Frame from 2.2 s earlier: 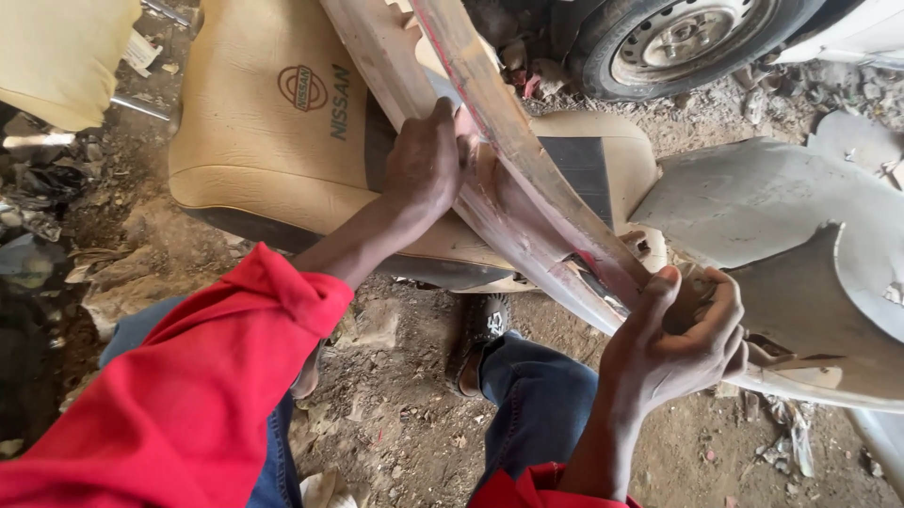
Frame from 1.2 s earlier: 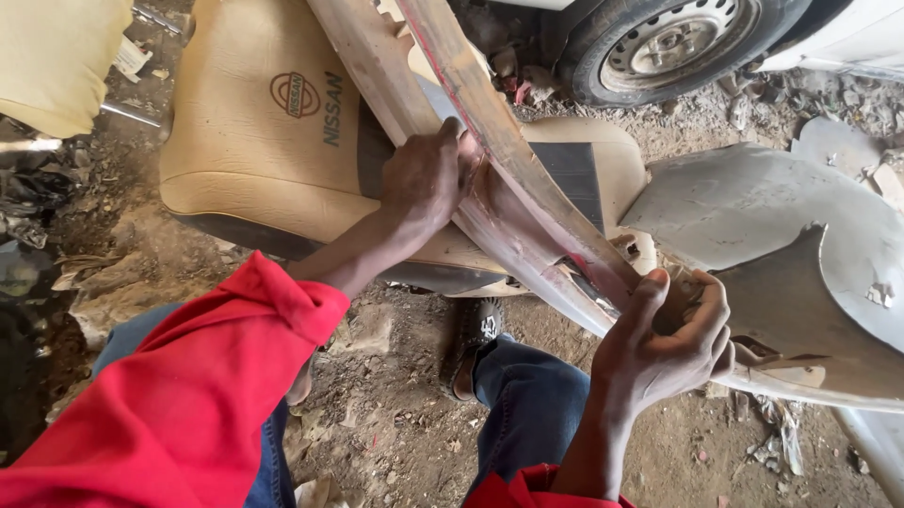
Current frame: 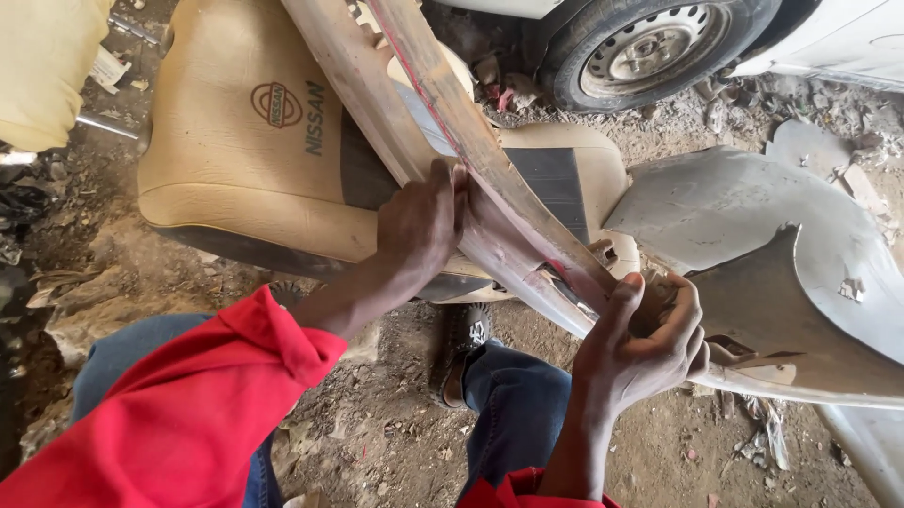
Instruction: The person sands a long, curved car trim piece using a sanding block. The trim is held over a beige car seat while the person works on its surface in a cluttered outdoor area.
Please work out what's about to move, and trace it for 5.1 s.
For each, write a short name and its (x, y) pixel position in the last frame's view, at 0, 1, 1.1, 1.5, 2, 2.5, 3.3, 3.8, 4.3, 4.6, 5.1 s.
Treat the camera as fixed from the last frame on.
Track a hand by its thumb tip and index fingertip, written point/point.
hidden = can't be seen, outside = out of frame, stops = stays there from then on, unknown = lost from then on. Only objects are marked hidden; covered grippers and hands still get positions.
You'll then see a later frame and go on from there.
long curved car bumper trim: (486, 212) (500, 231) (498, 229) (503, 229) (499, 225) (500, 228) (501, 226) (501, 220) (506, 213) (495, 213) (505, 218)
small pink sanding block: (459, 176) (462, 225) (455, 209) (457, 196) (457, 204) (462, 211) (457, 212) (455, 199) (464, 204) (445, 165) (462, 199)
left hand: (467, 195)/(443, 190) (465, 214)/(479, 237) (453, 199)/(470, 216) (456, 196)/(470, 203) (461, 206)/(471, 216) (461, 205)/(471, 208) (450, 189)/(470, 204) (460, 198)/(476, 190) (472, 213)/(488, 219) (453, 178)/(450, 196) (473, 216)/(481, 225)

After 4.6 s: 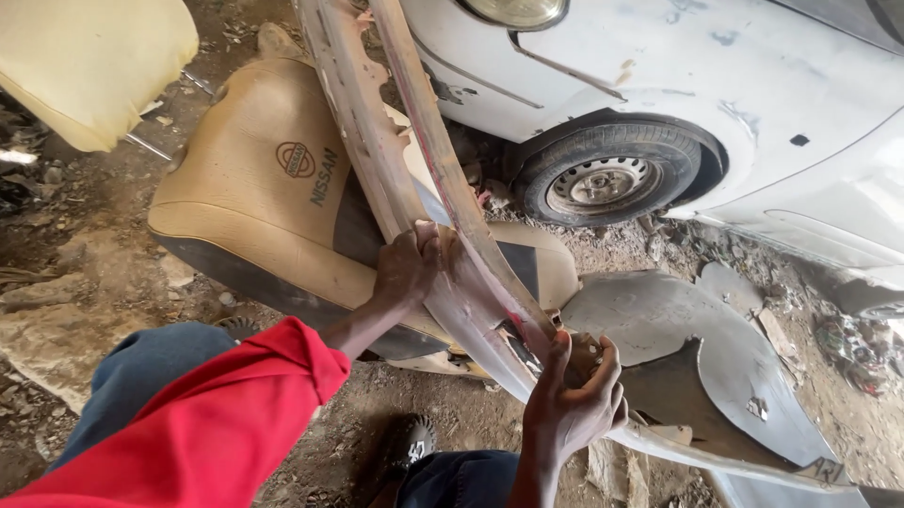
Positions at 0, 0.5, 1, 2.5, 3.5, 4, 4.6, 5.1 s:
small pink sanding block: (428, 233) (437, 262) (441, 283) (442, 257) (441, 252) (437, 249) (444, 232) (442, 247)
left hand: (433, 244)/(427, 259) (444, 277)/(449, 286) (444, 283)/(450, 291) (451, 258)/(447, 262) (443, 261)/(448, 236) (439, 248)/(448, 245) (440, 238)/(445, 240) (428, 247)/(443, 238)

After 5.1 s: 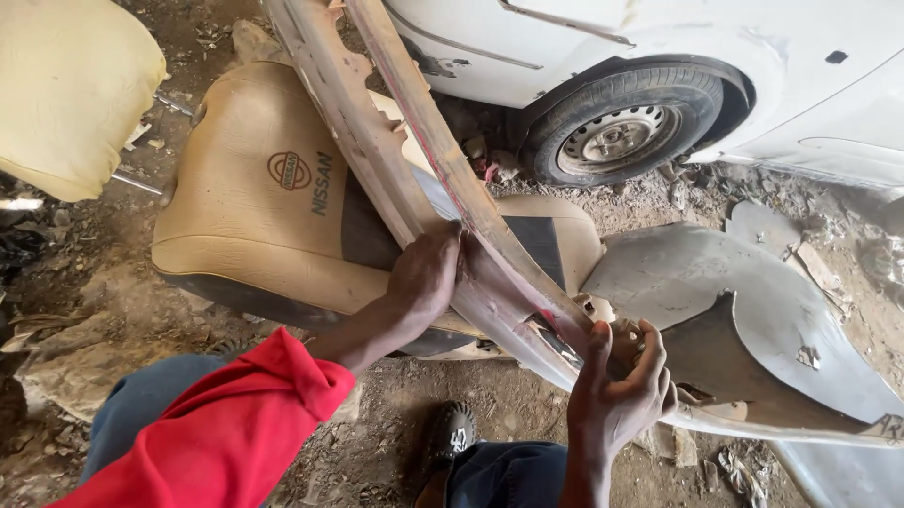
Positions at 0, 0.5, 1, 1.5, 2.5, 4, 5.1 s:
long curved car bumper trim: (486, 274) (491, 271) (495, 268) (516, 273) (486, 262) (486, 271) (483, 271)
small pink sanding block: (459, 237) (461, 224) (457, 241) (447, 226) (426, 196) (438, 226) (429, 217)
left hand: (445, 240)/(459, 228) (451, 226)/(461, 211) (458, 238)/(466, 237) (488, 251)/(477, 254) (403, 186)/(413, 181) (438, 241)/(436, 210) (419, 251)/(434, 216)

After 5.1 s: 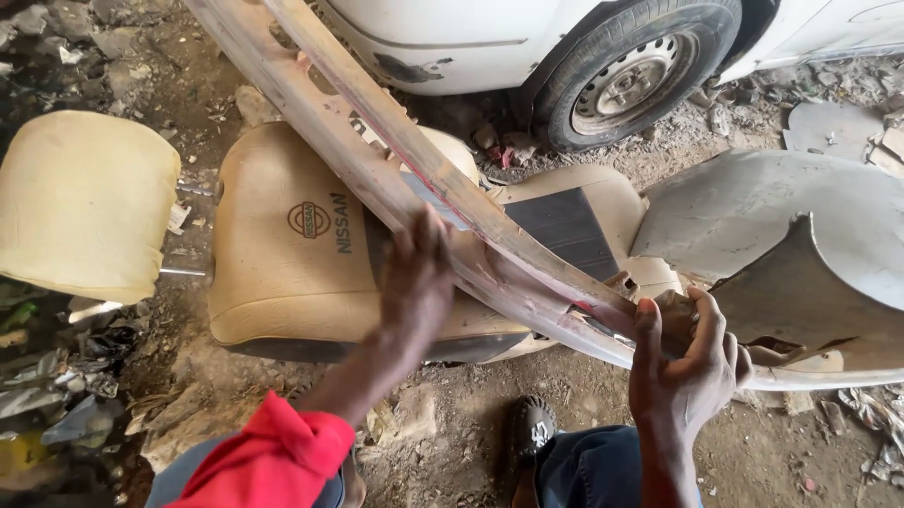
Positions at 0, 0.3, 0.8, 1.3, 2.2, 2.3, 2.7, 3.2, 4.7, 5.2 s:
small pink sanding block: (439, 229) (423, 209) (437, 225) (453, 246) (435, 225) (457, 258) (465, 275) (468, 247) (439, 223) (421, 205)
left hand: (439, 263)/(444, 226) (421, 246)/(416, 202) (424, 265)/(432, 218) (443, 259)/(437, 228) (436, 263)/(435, 223) (453, 292)/(462, 252) (461, 309)/(474, 278) (464, 264)/(461, 234) (435, 236)/(425, 218) (400, 218)/(415, 191)

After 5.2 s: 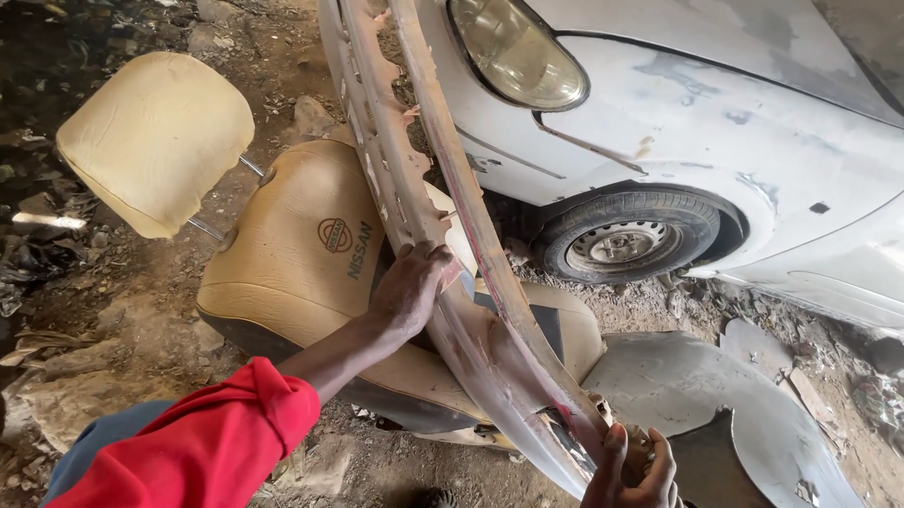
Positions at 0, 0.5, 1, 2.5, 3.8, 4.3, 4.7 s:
small pink sanding block: (446, 271) (439, 268) (443, 261) (449, 272) (458, 302) (452, 283) (466, 313)
left hand: (423, 273)/(446, 257) (412, 270)/(431, 253) (423, 279)/(430, 249) (449, 305)/(457, 280) (449, 314)/(460, 290) (446, 299)/(449, 273) (465, 317)/(464, 288)

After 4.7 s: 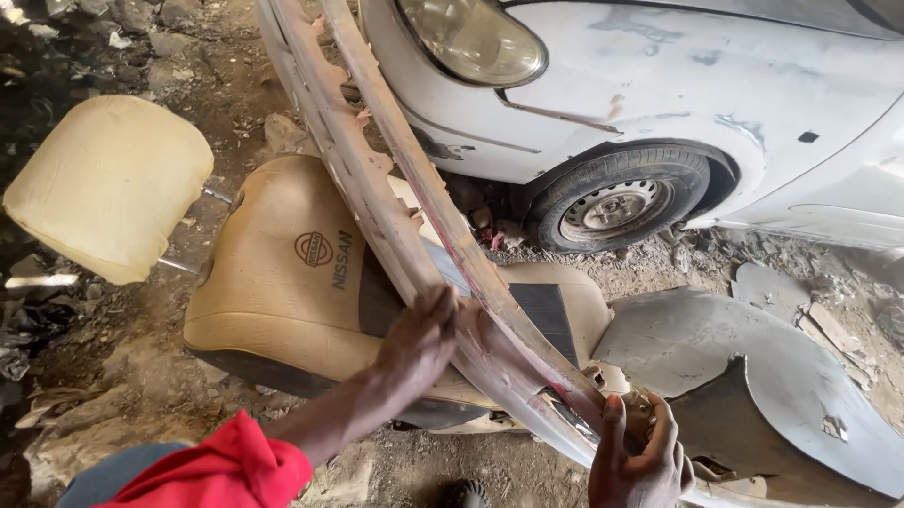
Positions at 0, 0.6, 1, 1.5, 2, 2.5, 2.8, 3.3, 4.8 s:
small pink sanding block: (449, 301) (427, 265) (424, 264) (438, 293) (450, 310) (457, 293) (460, 306) (460, 294) (407, 244)
left hand: (449, 305)/(442, 276) (437, 306)/(431, 269) (435, 297)/(431, 272) (452, 321)/(450, 288) (448, 330)/(453, 296) (457, 324)/(465, 297) (462, 324)/(471, 301) (450, 319)/(455, 310) (406, 292)/(407, 257)

